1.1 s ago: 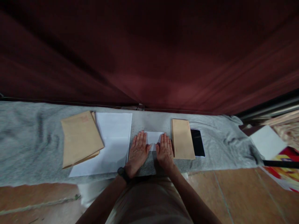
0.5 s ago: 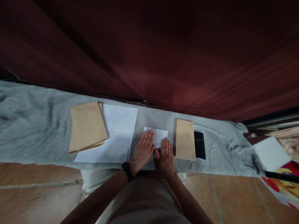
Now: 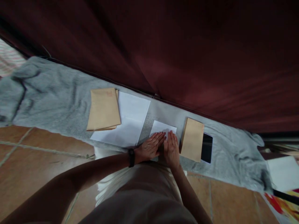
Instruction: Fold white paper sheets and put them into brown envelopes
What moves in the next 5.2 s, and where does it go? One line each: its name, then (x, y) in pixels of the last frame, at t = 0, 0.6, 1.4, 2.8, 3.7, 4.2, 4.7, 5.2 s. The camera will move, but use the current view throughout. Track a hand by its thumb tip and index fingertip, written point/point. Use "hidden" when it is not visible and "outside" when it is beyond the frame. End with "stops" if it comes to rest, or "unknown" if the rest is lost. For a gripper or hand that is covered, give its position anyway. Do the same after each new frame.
left hand: (162, 154)/(165, 140) (161, 154)/(164, 139) (156, 142)/(156, 131) (153, 130)/(153, 122) (151, 125)/(154, 115) (161, 142)/(163, 131) (156, 137)/(158, 127) (158, 136)/(159, 126)
right hand: (165, 143)/(167, 133) (163, 140)/(166, 130) (165, 140)/(169, 130) (173, 134)/(172, 133) (159, 137)/(162, 129) (161, 139)/(165, 129) (163, 137)/(165, 129) (163, 136)/(168, 128)

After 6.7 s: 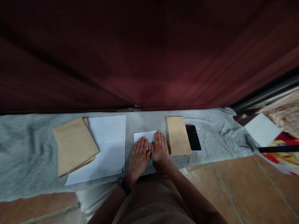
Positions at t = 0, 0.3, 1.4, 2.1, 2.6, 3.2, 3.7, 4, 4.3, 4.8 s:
left hand: (148, 151)/(147, 139) (146, 152)/(143, 139) (143, 153)/(139, 141) (146, 148)/(145, 138) (148, 151)/(147, 140) (148, 150)/(148, 139) (148, 150)/(147, 138) (148, 149)/(144, 137) (150, 150)/(144, 137) (153, 148)/(149, 135)
right hand: (151, 144)/(156, 133) (152, 144)/(156, 134) (150, 155)/(155, 141) (150, 154)/(155, 142) unknown

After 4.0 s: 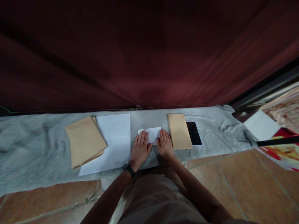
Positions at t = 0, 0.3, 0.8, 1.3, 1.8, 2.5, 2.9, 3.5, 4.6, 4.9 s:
folded white paper sheet: (150, 137) (150, 137) (151, 135) (147, 134) (150, 138) (150, 138) (149, 139) (150, 138) (150, 137) (158, 127)
left hand: (151, 144)/(147, 134) (153, 145)/(148, 134) (156, 143)/(152, 131) (146, 134)/(148, 135) (141, 144)/(138, 135) (139, 144)/(138, 138) (158, 143)/(155, 133) (147, 143)/(146, 133) (147, 137)/(143, 132) (146, 133)/(142, 131)
right hand: (158, 140)/(160, 131) (159, 136)/(162, 129) (159, 131)/(157, 132) unknown

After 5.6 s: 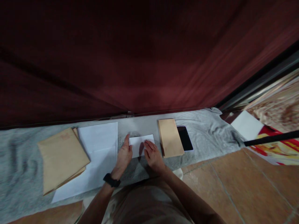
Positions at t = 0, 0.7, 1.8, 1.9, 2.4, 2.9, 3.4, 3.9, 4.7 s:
left hand: (131, 146)/(128, 135) (131, 146)/(129, 137) (137, 153)/(135, 142) (136, 153)/(136, 142) (135, 153)/(132, 142) (141, 157)/(141, 145) (139, 163)/(139, 151) (139, 161)/(138, 149) (142, 155)/(140, 145)
right hand: (145, 152)/(142, 144) (143, 151)/(145, 140) (144, 152)/(145, 141) (141, 154)/(141, 143) (144, 156)/(148, 143) (146, 156)/(150, 143) (143, 157)/(143, 146) (145, 159)/(148, 147) (144, 145)/(150, 135)

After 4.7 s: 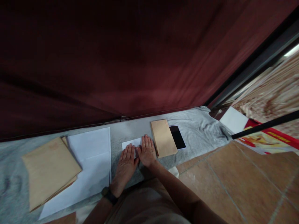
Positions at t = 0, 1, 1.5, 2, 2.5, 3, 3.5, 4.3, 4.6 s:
folded white paper sheet: (135, 149) (134, 149) (130, 141) (134, 146) (134, 147) stops
left hand: (136, 158)/(134, 148) (143, 156)/(143, 143) (126, 143)/(129, 141) (134, 153)/(132, 149) (126, 155)/(122, 148) (126, 152)/(125, 143) (132, 153)/(129, 143) (129, 154)/(124, 145) (126, 155)/(120, 147)
right hand: (138, 147)/(143, 137) (145, 145)/(143, 145) (142, 144)/(141, 136) (137, 153)/(135, 145) (136, 150)/(140, 139) (136, 151)/(140, 140) (139, 150)/(142, 139) (141, 165)/(144, 151) (141, 165)/(144, 152)

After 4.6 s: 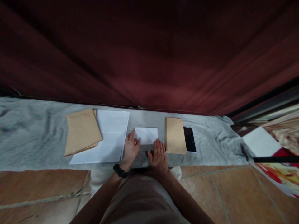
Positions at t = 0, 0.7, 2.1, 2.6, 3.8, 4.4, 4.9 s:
folded white paper sheet: (146, 136) (155, 133) (149, 138) stops
left hand: (139, 139)/(135, 131) (144, 138)/(140, 133) (140, 141)/(141, 133) (147, 148)/(148, 138) (147, 143)/(147, 133) (142, 143)/(141, 133) (125, 132)/(119, 121)
right hand: (149, 153)/(155, 142) (155, 138)/(149, 138) (149, 147)/(148, 138) (147, 141)/(146, 134) (150, 142)/(150, 133) (150, 142)/(152, 132) (146, 145)/(146, 136)

